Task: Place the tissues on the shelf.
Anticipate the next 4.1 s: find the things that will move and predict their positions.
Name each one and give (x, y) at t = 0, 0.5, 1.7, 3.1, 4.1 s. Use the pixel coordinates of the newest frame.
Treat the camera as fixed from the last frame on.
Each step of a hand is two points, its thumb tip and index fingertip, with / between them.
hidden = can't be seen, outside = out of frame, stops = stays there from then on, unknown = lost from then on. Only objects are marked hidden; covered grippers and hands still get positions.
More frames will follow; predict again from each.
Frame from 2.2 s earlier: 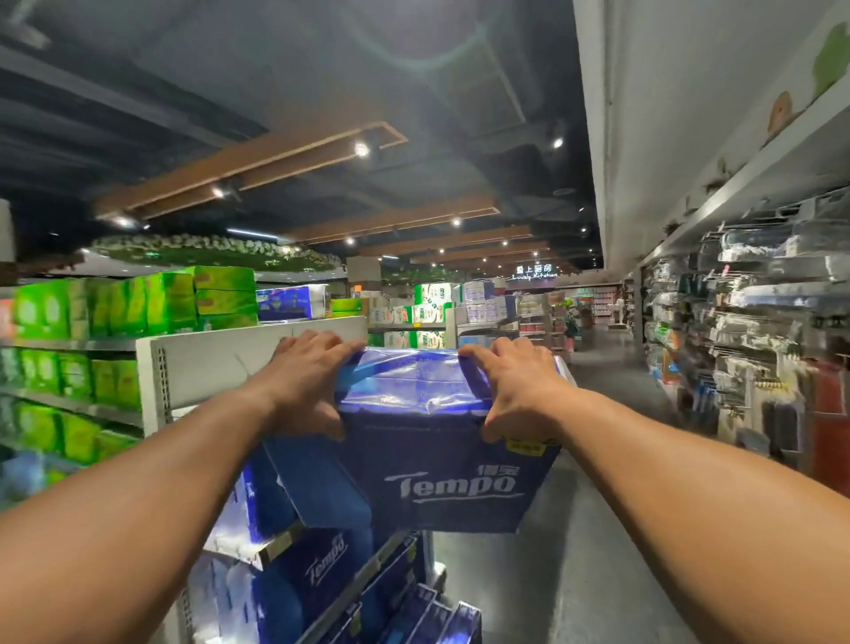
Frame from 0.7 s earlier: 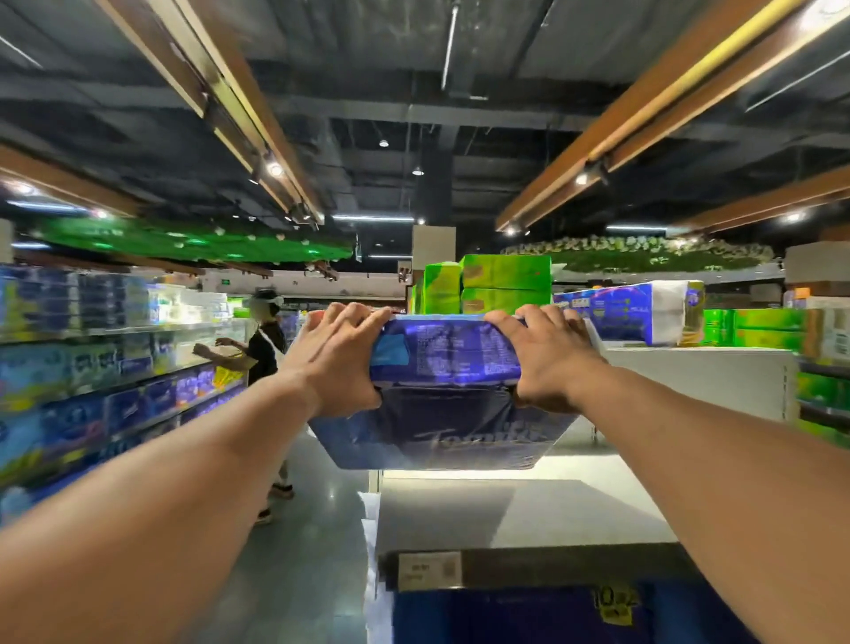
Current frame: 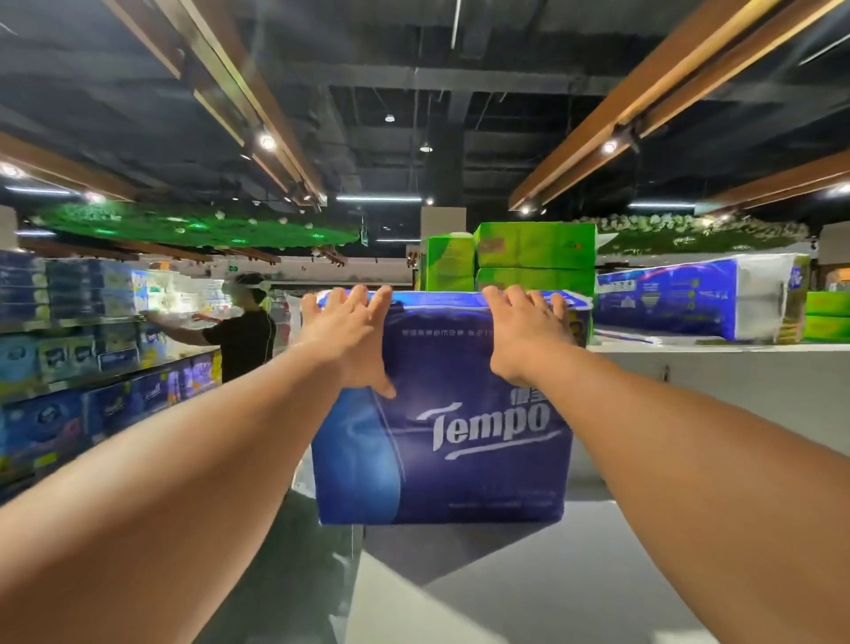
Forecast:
left hand: (393, 398)/(382, 298) (396, 380)/(390, 279) unknown
right hand: (506, 352)/(490, 291) (486, 355)/(483, 283) unknown

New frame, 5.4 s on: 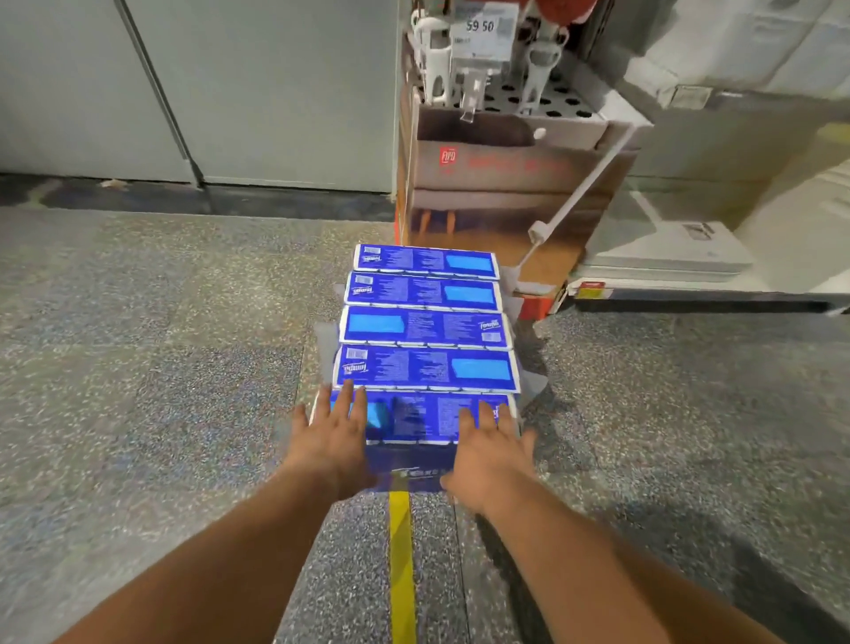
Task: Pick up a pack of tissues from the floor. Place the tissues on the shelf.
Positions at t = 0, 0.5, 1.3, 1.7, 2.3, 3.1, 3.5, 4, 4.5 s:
blue Tempo tissue pack: (414, 432) (412, 444) (355, 361) hidden hidden hidden hidden hidden hidden
left hand: (386, 465)/(357, 379) (381, 477)/(375, 397) (253, 370)/(242, 246) unknown
right hand: (445, 468)/(467, 399) (452, 463)/(449, 403) (396, 370)/(380, 255) unknown

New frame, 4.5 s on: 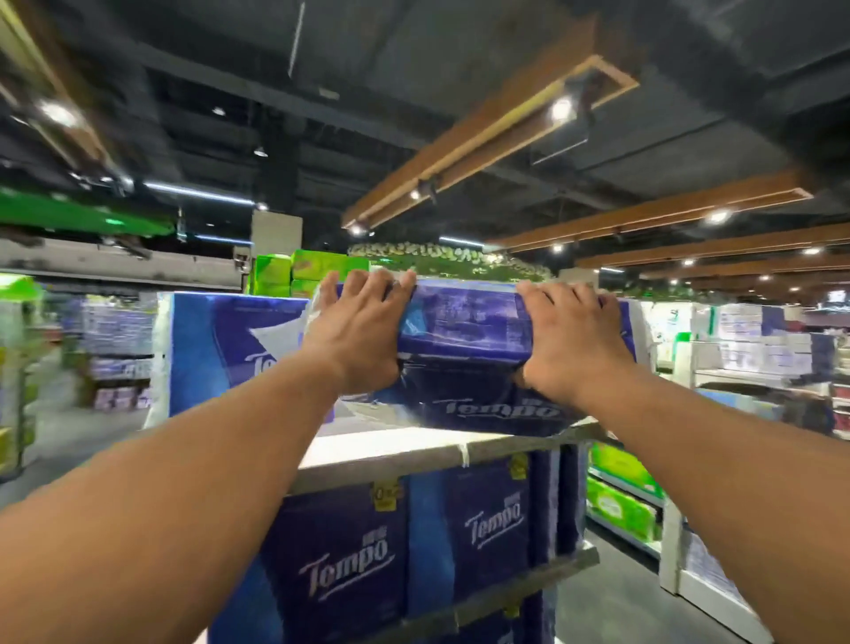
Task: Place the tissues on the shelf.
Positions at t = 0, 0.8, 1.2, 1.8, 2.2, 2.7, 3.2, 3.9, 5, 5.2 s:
blue Tempo tissue pack: (467, 356) (442, 352) (427, 349) (403, 354) (405, 352) (469, 351) (469, 351) hidden hidden hidden
left hand: (406, 360)/(412, 265) (408, 354)/(407, 304) (395, 346)/(397, 306) (374, 342)/(370, 299) (376, 335)/(377, 295) (381, 367)/(366, 313) (315, 422)/(273, 315) unknown
right hand: (510, 371)/(518, 280) (463, 350)/(457, 307) (442, 343)/(437, 313) (414, 337)/(411, 302) (416, 334)/(412, 299) (419, 364)/(414, 329) (373, 412)/(359, 356) unknown

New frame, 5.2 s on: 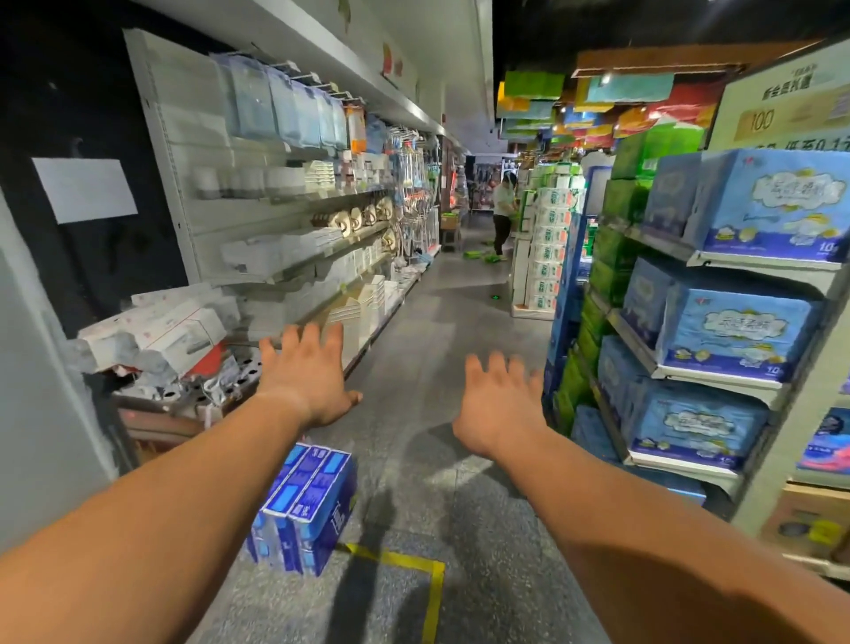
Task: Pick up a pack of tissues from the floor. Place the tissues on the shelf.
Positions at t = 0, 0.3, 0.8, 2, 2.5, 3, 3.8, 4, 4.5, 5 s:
blue Tempo tissue pack: (323, 509) (323, 509) (323, 509) (323, 509) (317, 503) (321, 509) (301, 465) (281, 419) (234, 292) (147, 246)
left hand: (366, 387)/(337, 316) (379, 365)/(345, 320) (371, 366)/(332, 338) (341, 433)/(313, 431) (340, 494)/(310, 496) (336, 512)/(307, 497) (304, 456)/(271, 439) (288, 404)/(256, 382) (276, 265)/(243, 224) (247, 216)/(190, 128)
right hand: (465, 410)/(472, 356) (456, 372)/(451, 338) (420, 360)/(409, 338) (357, 422)/(343, 410) (349, 477)/(332, 464) (349, 478)/(325, 469) (326, 424)/(297, 410) (316, 376)/(284, 360) (291, 252)/(257, 219) (225, 215)/(175, 142)

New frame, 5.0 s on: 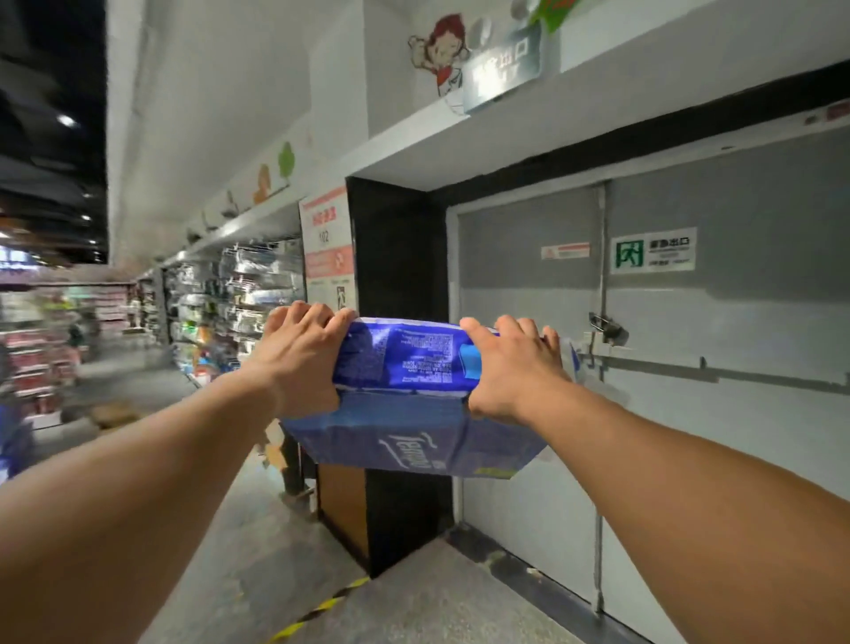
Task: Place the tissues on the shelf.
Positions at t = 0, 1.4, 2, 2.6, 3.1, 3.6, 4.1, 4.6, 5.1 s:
blue Tempo tissue pack: (414, 396) (123, 357) (33, 318) outside outside outside outside outside outside
left hand: (342, 392)/(356, 316) (95, 355)/(87, 317) (12, 328)/(4, 289) outside outside outside outside outside outside
right hand: (462, 400)/(465, 319) (163, 346)/(151, 316) (71, 317)/(64, 288) outside outside outside outside outside outside

